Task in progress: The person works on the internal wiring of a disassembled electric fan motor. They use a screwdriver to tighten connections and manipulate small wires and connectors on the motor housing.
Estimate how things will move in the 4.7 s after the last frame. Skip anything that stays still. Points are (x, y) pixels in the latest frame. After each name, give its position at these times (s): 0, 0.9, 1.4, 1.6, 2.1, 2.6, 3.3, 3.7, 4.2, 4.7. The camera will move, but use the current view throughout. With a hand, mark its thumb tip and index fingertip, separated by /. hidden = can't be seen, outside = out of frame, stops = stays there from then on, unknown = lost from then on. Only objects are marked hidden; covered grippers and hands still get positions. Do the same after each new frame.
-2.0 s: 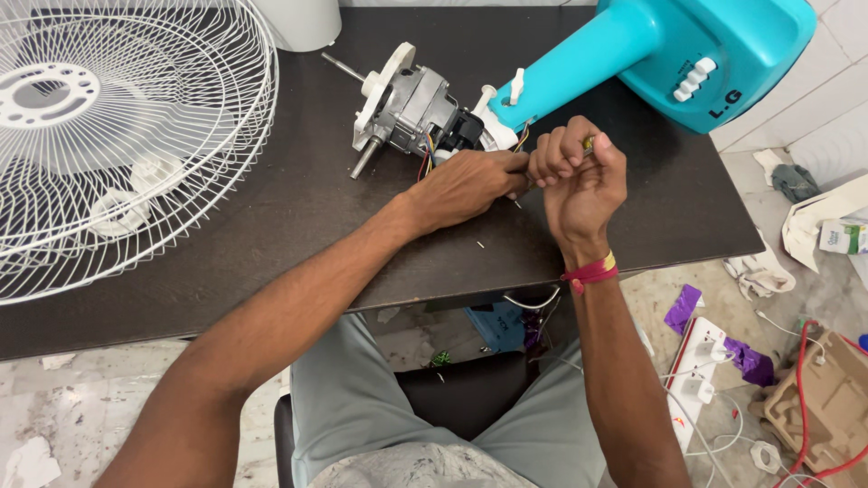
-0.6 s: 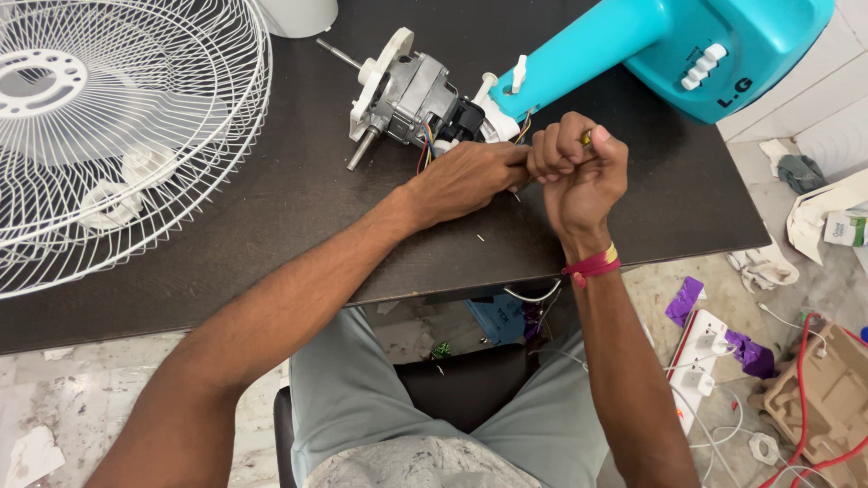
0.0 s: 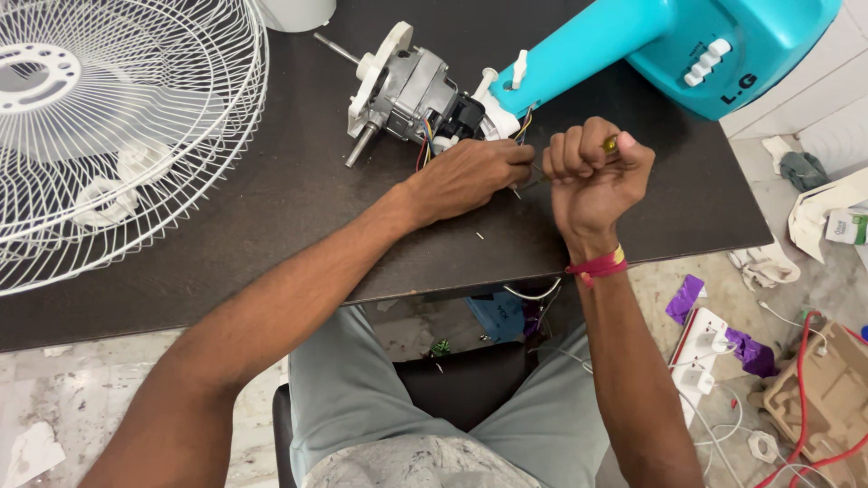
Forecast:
yellow-handled screwdriver: (606, 146) (579, 154) (602, 159) (609, 158) (607, 158) (601, 156) (603, 156) (599, 154) (571, 131) (573, 123)
right hand: (629, 130)/(602, 166) (594, 137)/(573, 176) (624, 140)/(594, 178) (628, 140)/(596, 177) (625, 140)/(594, 176) (620, 138)/(591, 176) (625, 141)/(593, 176) (621, 140)/(590, 175) (590, 111)/(568, 159) (597, 96)/(572, 143)

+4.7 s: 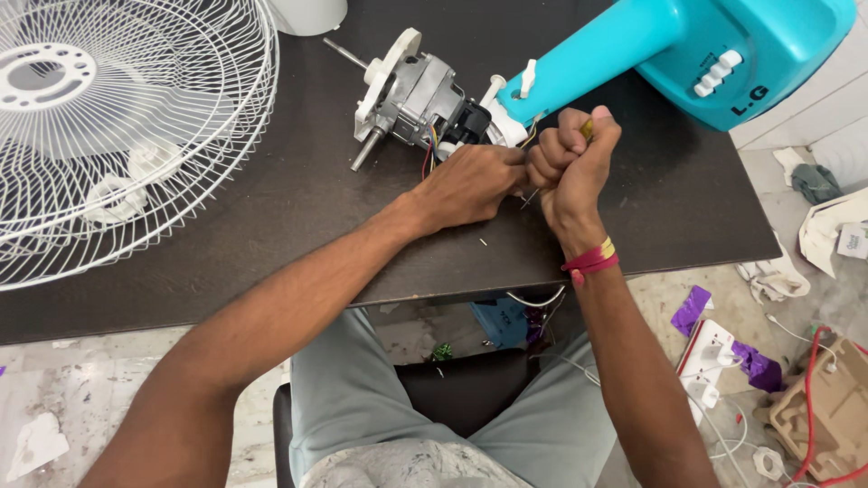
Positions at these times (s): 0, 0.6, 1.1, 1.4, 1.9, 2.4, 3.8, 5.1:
yellow-handled screwdriver: (583, 133) (600, 171) (599, 175) (598, 178) stops
bundle of thin coloured motor wires: (523, 187) (535, 181) (535, 179) (537, 178) stops
left hand: (513, 189)/(507, 187) (524, 184)/(523, 176) (524, 183)/(524, 178) (526, 183)/(526, 174) (529, 183)/(527, 175) (531, 184)/(530, 173) (528, 185)/(528, 178) (530, 186)/(530, 182)
right hand: (606, 106)/(580, 152) (661, 126)/(628, 136) (565, 143)/(576, 141) (570, 163)/(566, 154) (545, 185)/(551, 177) (548, 177)/(553, 178) (547, 184)/(547, 187) (551, 185)/(553, 188)

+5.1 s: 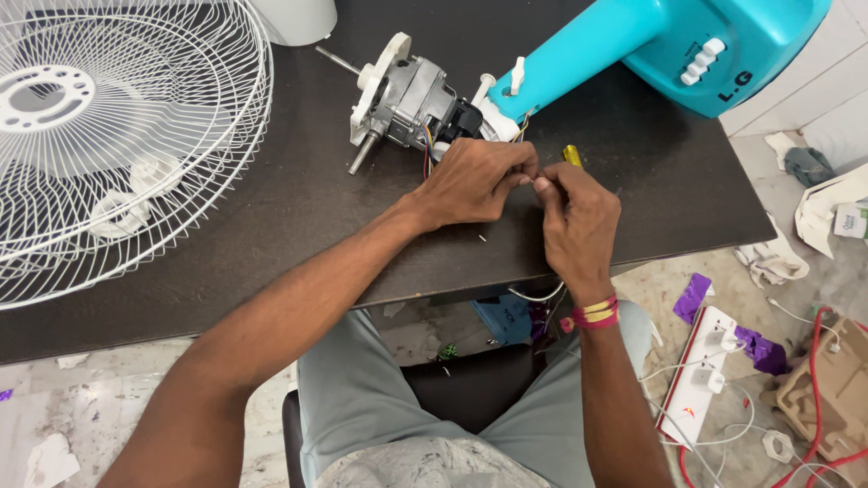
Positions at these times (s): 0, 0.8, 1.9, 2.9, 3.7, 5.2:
bundle of thin coloured motor wires: (532, 176) (525, 175) (532, 185) (525, 181) (486, 162) (466, 174)
left hand: (521, 179)/(521, 175) (515, 175)/(517, 171) (517, 182)/(525, 181) (513, 177)/(522, 174) (497, 141)/(502, 135) (424, 193)/(429, 181)
right hand: (542, 177)/(545, 180) (559, 166)/(545, 197) (548, 177)/(547, 196) (530, 188)/(540, 179) (520, 182)/(553, 133) (501, 160)/(505, 152)

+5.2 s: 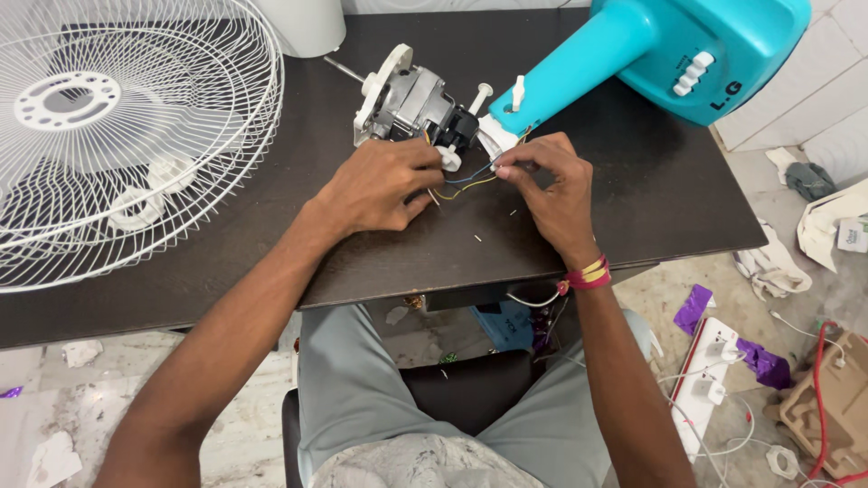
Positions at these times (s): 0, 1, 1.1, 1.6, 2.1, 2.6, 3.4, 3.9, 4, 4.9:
bundle of thin coloured motor wires: (465, 180) (476, 184) (475, 184) (474, 183) (473, 182) (477, 179) (482, 175) stops
left hand: (425, 197)/(430, 186) (481, 133)/(482, 119) (481, 135)/(483, 123) (483, 139)/(482, 135) (483, 138)/(483, 135) (491, 147)/(485, 145) (488, 171)/(485, 165) (486, 169)/(484, 165) (486, 169)/(483, 165) (479, 174)/(478, 164)
right hand: (498, 168)/(501, 160) (491, 151)/(496, 145) (488, 149)/(495, 140) (486, 148)/(493, 141) (487, 149)/(500, 141) (487, 151)/(500, 141) (499, 161)/(500, 156) (495, 170)/(495, 162) (496, 170)/(495, 163) (495, 179)/(485, 174)

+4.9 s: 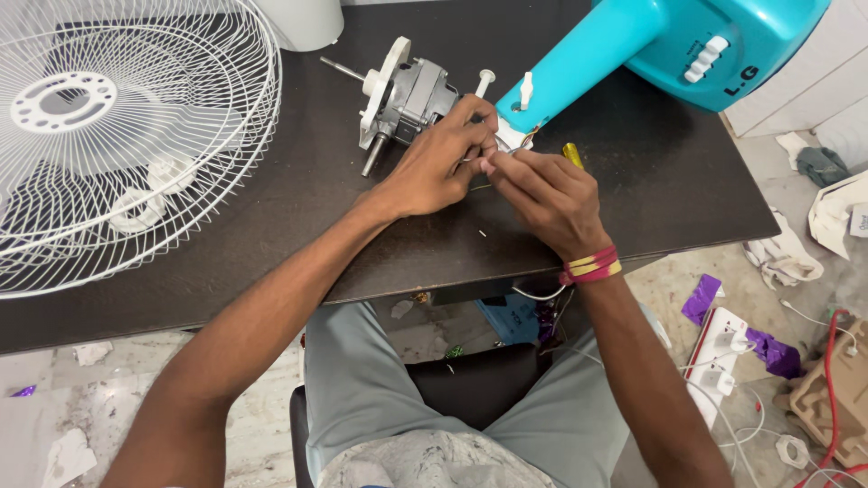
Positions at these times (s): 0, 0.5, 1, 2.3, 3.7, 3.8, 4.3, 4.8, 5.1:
right hand: (501, 172)/(491, 167) (509, 172)/(491, 162) (511, 169)/(502, 164) (533, 156)/(542, 150) (503, 164)/(496, 179) (510, 161)/(505, 173) (501, 168)/(498, 164) (497, 172)/(506, 168) (497, 161)/(494, 184)

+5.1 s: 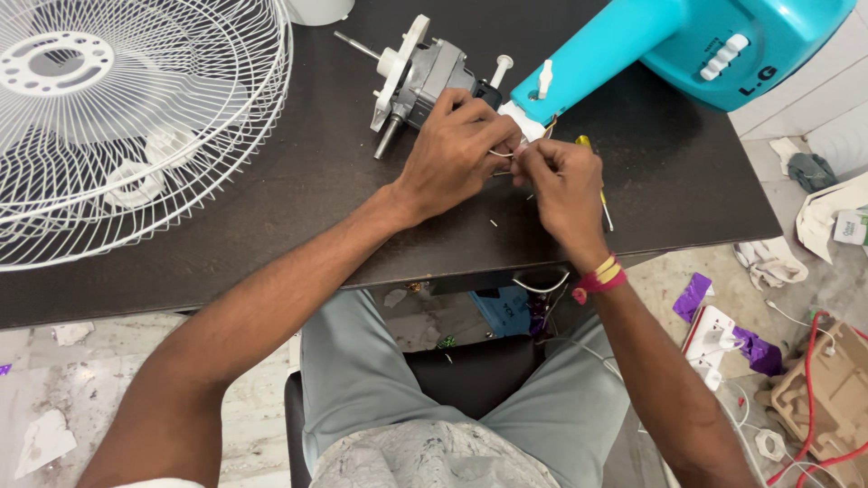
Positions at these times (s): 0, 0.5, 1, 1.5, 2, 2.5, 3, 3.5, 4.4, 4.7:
right hand: (523, 144)/(517, 168) (535, 160)/(533, 143) (522, 155)/(531, 149) (526, 147)/(520, 173) (552, 132)/(541, 153) (528, 155)/(527, 144) (523, 148)/(527, 148) (526, 147)/(522, 152) (526, 152)/(517, 159) (524, 154)/(516, 158)

